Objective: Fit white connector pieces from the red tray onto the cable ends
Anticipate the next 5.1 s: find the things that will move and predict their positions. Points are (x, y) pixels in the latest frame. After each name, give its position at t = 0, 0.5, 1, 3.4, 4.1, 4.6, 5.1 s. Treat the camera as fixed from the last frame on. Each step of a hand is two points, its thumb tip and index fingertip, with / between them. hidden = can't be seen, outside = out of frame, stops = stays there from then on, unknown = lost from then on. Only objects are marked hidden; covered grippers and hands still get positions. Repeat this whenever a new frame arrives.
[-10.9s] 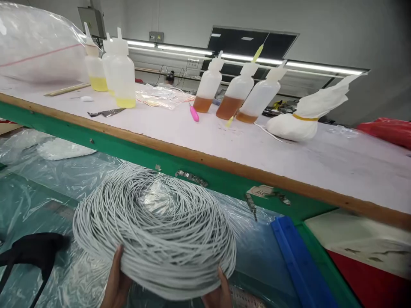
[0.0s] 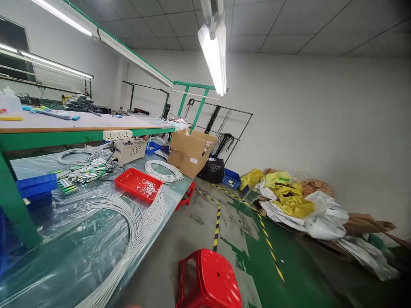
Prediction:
thick bundle of cut white cables: (140, 240) (140, 240) (140, 240) (158, 233) (158, 233) (148, 225) (149, 225)

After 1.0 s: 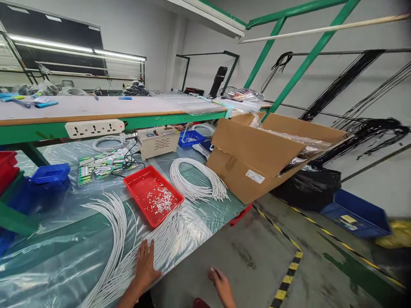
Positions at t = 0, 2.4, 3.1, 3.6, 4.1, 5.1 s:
thick bundle of cut white cables: (148, 257) (163, 257) (163, 258) (147, 247) stops
right hand: (207, 264)/(206, 268) (177, 250)/(174, 248) unknown

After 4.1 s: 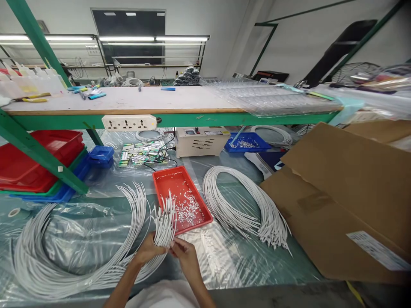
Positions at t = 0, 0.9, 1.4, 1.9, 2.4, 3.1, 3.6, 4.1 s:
right hand: (170, 242)/(166, 240) (170, 241)/(170, 243) (172, 237)/(170, 246) (173, 238)/(172, 246) (174, 237)/(173, 245) (173, 240)/(173, 248) (174, 243)/(176, 246) (171, 239)/(169, 240)

